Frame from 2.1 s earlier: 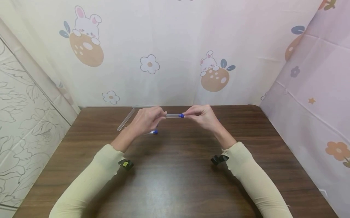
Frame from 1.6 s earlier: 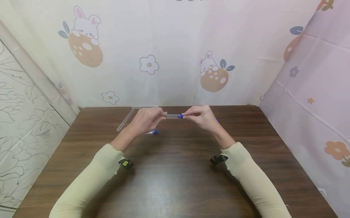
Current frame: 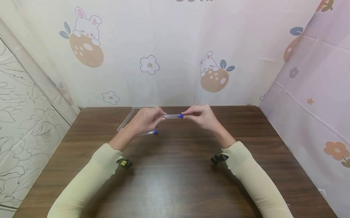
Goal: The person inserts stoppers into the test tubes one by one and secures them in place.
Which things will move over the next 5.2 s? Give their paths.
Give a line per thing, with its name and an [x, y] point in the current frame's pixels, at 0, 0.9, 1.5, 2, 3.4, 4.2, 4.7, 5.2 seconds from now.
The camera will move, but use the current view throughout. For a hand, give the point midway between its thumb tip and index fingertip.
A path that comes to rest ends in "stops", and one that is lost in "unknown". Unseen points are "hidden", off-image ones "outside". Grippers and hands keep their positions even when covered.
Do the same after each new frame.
clear test tube: [166, 117] [166, 118] [166, 116] [166, 115] [156, 113] [147, 109] [144, 108] [143, 109]
blue stopper: [182, 116] [182, 117] [180, 114] [181, 115] [170, 112] [161, 105] [157, 104] [156, 105]
left hand: [169, 118] [171, 119] [170, 117] [170, 117] [160, 115] [153, 109] [148, 108] [147, 110]
right hand: [188, 116] [189, 118] [189, 116] [188, 116] [199, 112] [208, 106] [212, 103] [212, 105]

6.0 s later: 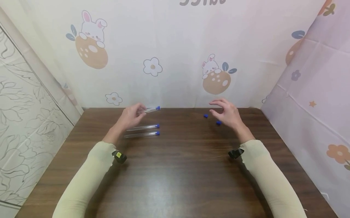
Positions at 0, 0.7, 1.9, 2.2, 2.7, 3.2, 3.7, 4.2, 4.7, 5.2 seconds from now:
clear test tube: [145, 111] [144, 115] [145, 123] stops
blue stopper: [158, 108] [157, 112] [157, 120] stops
left hand: [150, 112] [149, 116] [150, 123] [151, 124] [150, 124] [150, 121] [144, 117] [136, 116] [135, 118] [135, 119]
right hand: [216, 108] [219, 113] [224, 122] [224, 123] [224, 123] [223, 119] [222, 118] [221, 118] stops

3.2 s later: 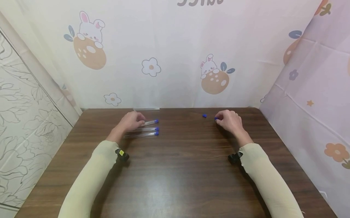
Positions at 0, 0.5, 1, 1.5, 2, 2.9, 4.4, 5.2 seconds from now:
clear test tube: hidden hidden [131, 116] [129, 119] [129, 119] [128, 116] [132, 109] [138, 111]
blue stopper: [216, 119] [215, 118] [215, 118] [214, 119] [213, 121] [213, 118] [212, 110] [207, 110]
left hand: [149, 122] [143, 117] [135, 117] [134, 118] [134, 119] [133, 115] [134, 109] [141, 112]
right hand: [222, 119] [221, 118] [220, 118] [220, 119] [218, 120] [219, 117] [218, 111] [213, 111]

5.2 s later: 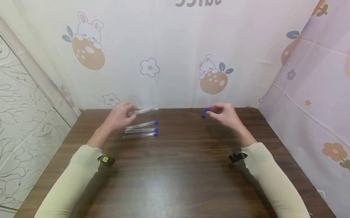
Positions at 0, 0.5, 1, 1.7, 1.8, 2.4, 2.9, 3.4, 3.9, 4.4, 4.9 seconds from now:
clear test tube: [137, 112] [141, 114] [147, 114] [155, 114] [156, 115] [162, 117] [166, 118] stops
blue stopper: [206, 110] [202, 112] [197, 112] [191, 114] [190, 114] [186, 115] [182, 117] stops
left hand: [140, 113] [146, 114] [151, 114] [160, 115] [161, 116] [168, 118] [171, 119] [170, 119] [173, 120] stops
right hand: [212, 111] [208, 113] [204, 113] [198, 115] [197, 115] [193, 115] [189, 117] stops

